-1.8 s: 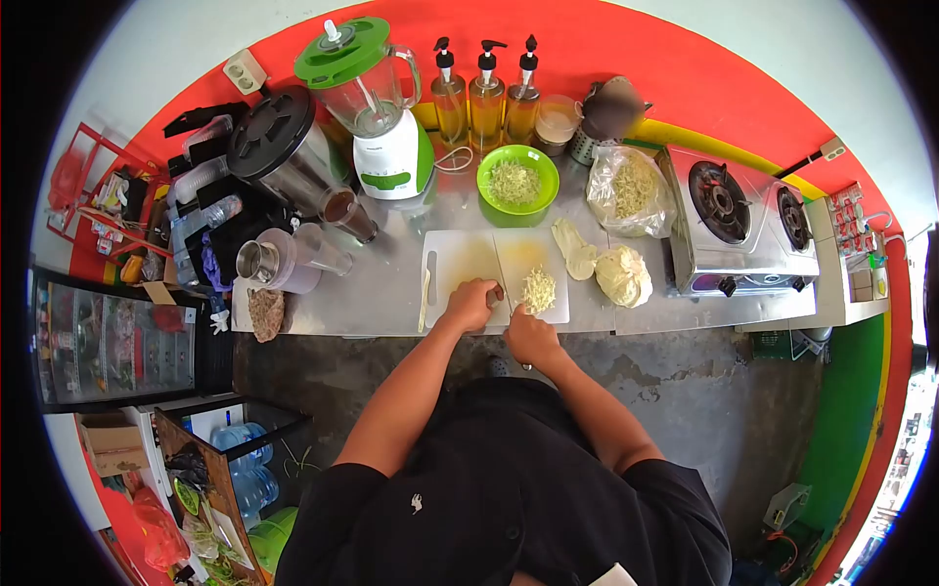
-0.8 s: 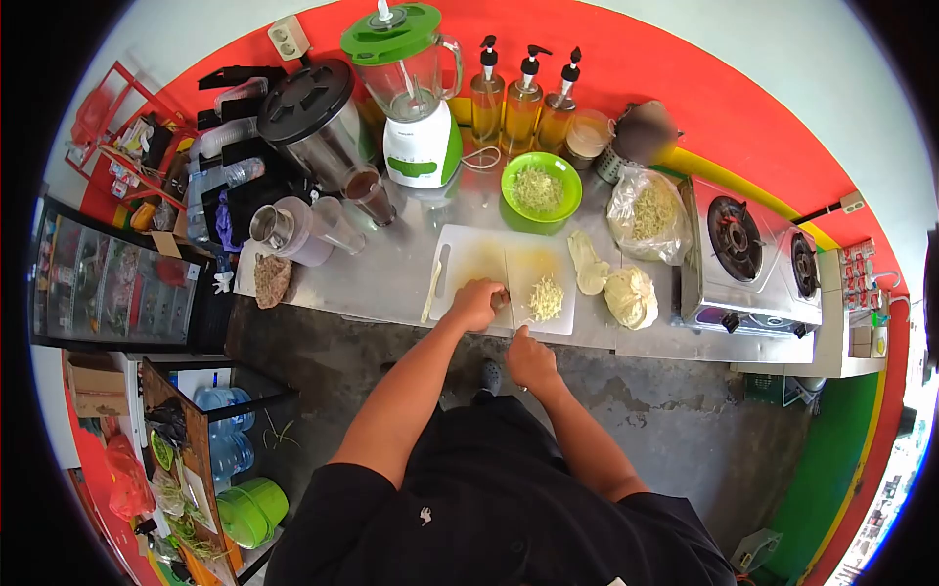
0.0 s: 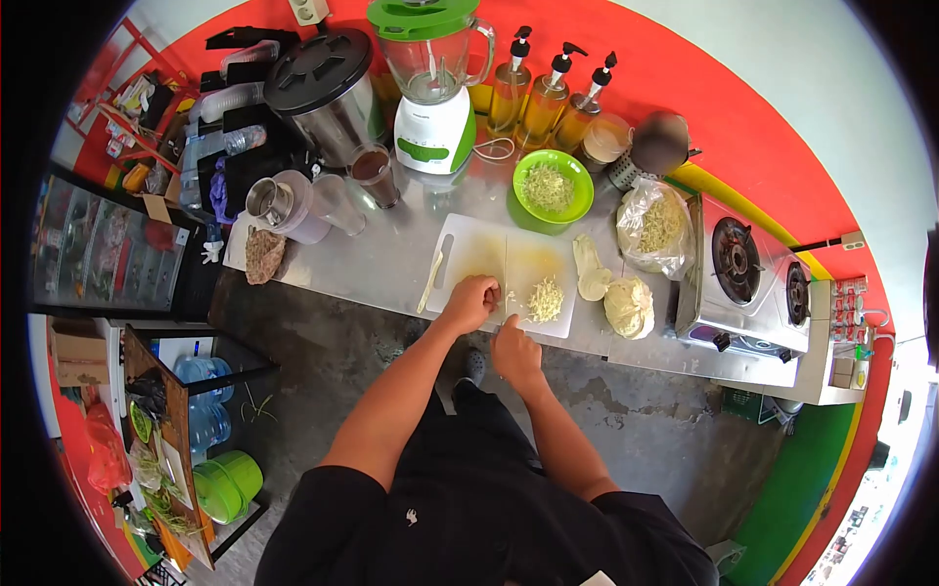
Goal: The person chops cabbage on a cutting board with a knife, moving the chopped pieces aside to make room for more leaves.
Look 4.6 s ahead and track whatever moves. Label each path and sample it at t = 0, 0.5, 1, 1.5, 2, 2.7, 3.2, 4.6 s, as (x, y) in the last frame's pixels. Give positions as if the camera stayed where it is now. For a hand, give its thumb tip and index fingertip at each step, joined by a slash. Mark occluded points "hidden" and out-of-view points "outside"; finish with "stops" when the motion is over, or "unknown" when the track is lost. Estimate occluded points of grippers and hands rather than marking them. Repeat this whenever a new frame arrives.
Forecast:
kitchen knife: (505, 300) (504, 295) (504, 300) (501, 302) (501, 305) (496, 305) (494, 303) (525, 295)
cabbage leaf piece: (497, 296) (492, 317) (490, 304) (490, 304) (490, 305) (489, 305) (486, 305) hidden
right hand: (496, 333)/(513, 327) (496, 327)/(513, 319) (495, 330)/(511, 326) (493, 335)/(510, 329) (490, 338)/(508, 331) (489, 337)/(505, 330) (486, 336)/(502, 330) (515, 329)/(532, 330)

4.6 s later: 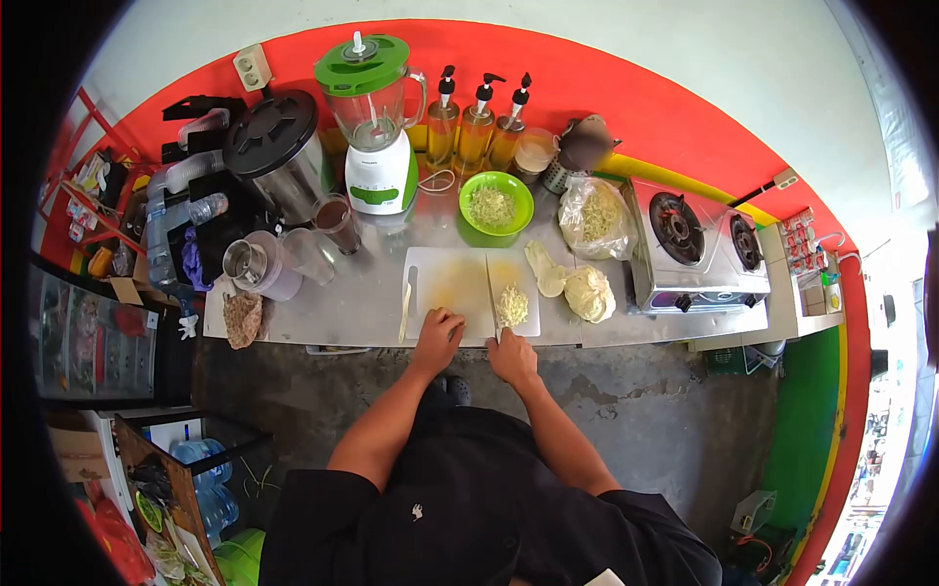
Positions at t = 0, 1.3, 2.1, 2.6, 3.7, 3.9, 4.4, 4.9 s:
kitchen knife: (493, 305) (463, 309) (459, 313) (456, 312) stops
right hand: (491, 337)/(506, 335) (466, 344)/(476, 333) (465, 351)/(473, 339) (465, 349)/(474, 337) (463, 344)/(471, 332) (460, 352)/(469, 340) (462, 348)/(471, 336) (459, 346)/(468, 332)

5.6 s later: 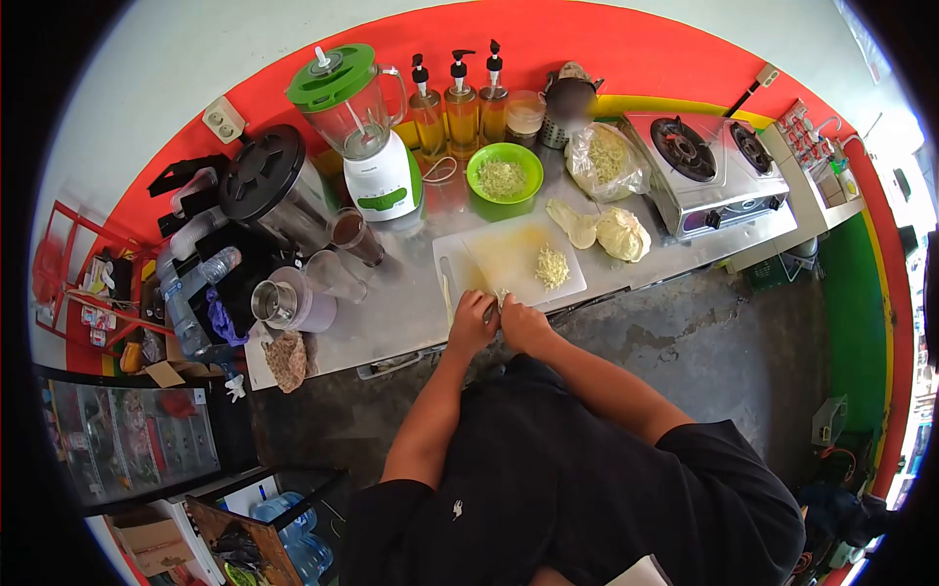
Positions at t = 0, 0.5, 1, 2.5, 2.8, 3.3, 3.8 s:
kitchen knife: (491, 290) (492, 296) (492, 298) (527, 277) (516, 284) stops
left hand: (496, 305)/(495, 299) (492, 304)/(491, 300) (491, 306)/(489, 301) (510, 292)/(511, 289) (511, 292)/(512, 287) (505, 302)/(511, 289) (507, 301)/(512, 289)
right hand: (509, 321)/(514, 306) (510, 328)/(515, 312) (508, 332)/(513, 314) (542, 310)/(548, 299) (534, 315)/(539, 307) (533, 320)/(538, 307) (531, 312)/(535, 300)

